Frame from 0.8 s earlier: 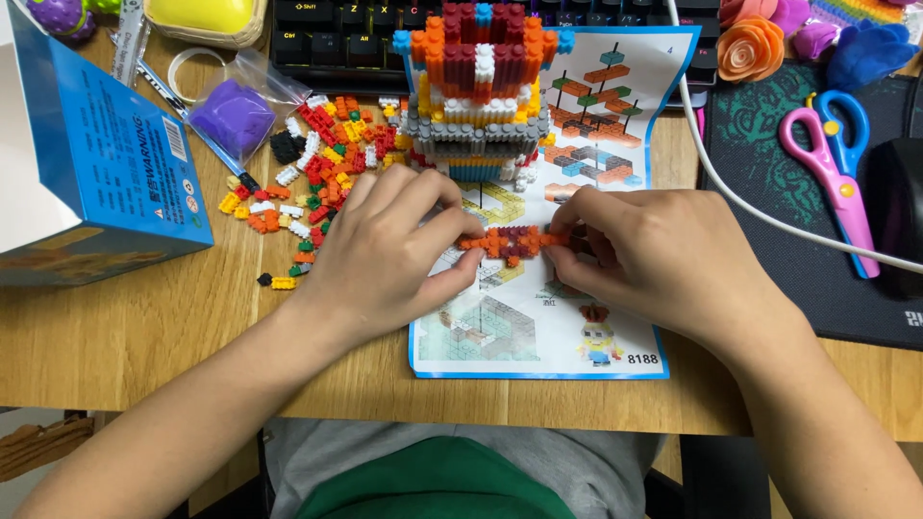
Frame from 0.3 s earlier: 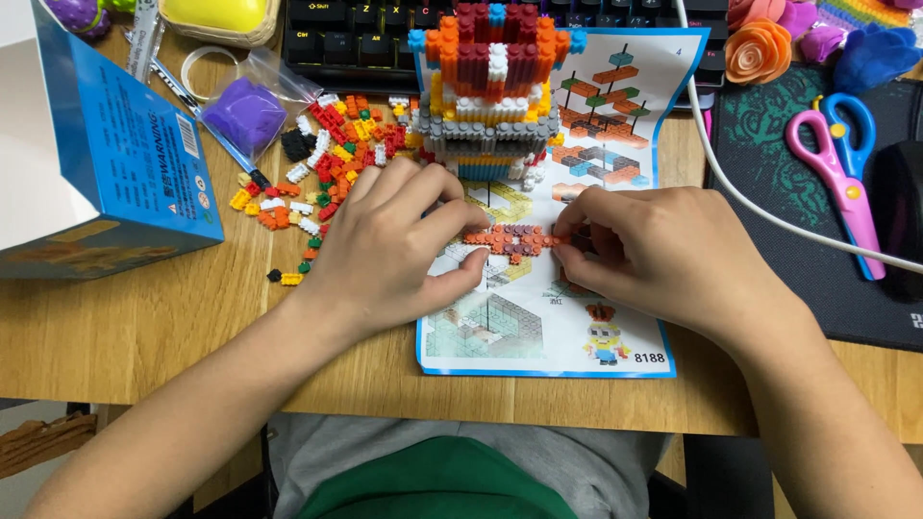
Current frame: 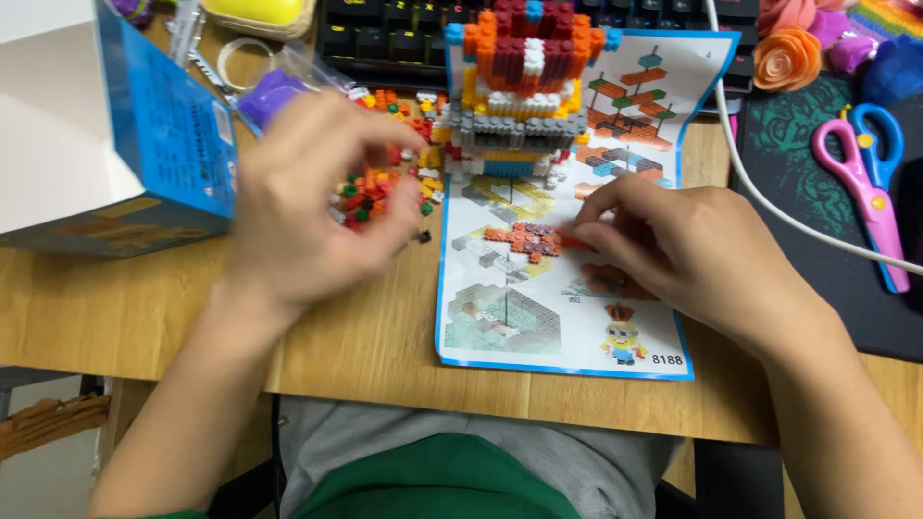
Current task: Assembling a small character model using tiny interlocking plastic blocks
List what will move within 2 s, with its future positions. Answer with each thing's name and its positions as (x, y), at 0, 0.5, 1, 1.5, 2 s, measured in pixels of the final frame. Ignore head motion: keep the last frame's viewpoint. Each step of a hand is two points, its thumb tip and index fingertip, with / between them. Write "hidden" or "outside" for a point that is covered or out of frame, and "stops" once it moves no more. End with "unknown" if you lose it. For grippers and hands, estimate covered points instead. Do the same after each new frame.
small flat orange and dark red block assembly: (529, 239) (532, 240) (541, 263) (550, 265) (549, 265)
left hand: (405, 173)/(412, 156) (292, 224)/(318, 199) (265, 258)/(271, 204) (335, 208)/(344, 165) (405, 107)/(378, 117)
right hand: (590, 235)/(590, 230) (543, 280)/(571, 215) (562, 282)/(538, 241) (579, 270)/(553, 225) (577, 276)/(582, 248)

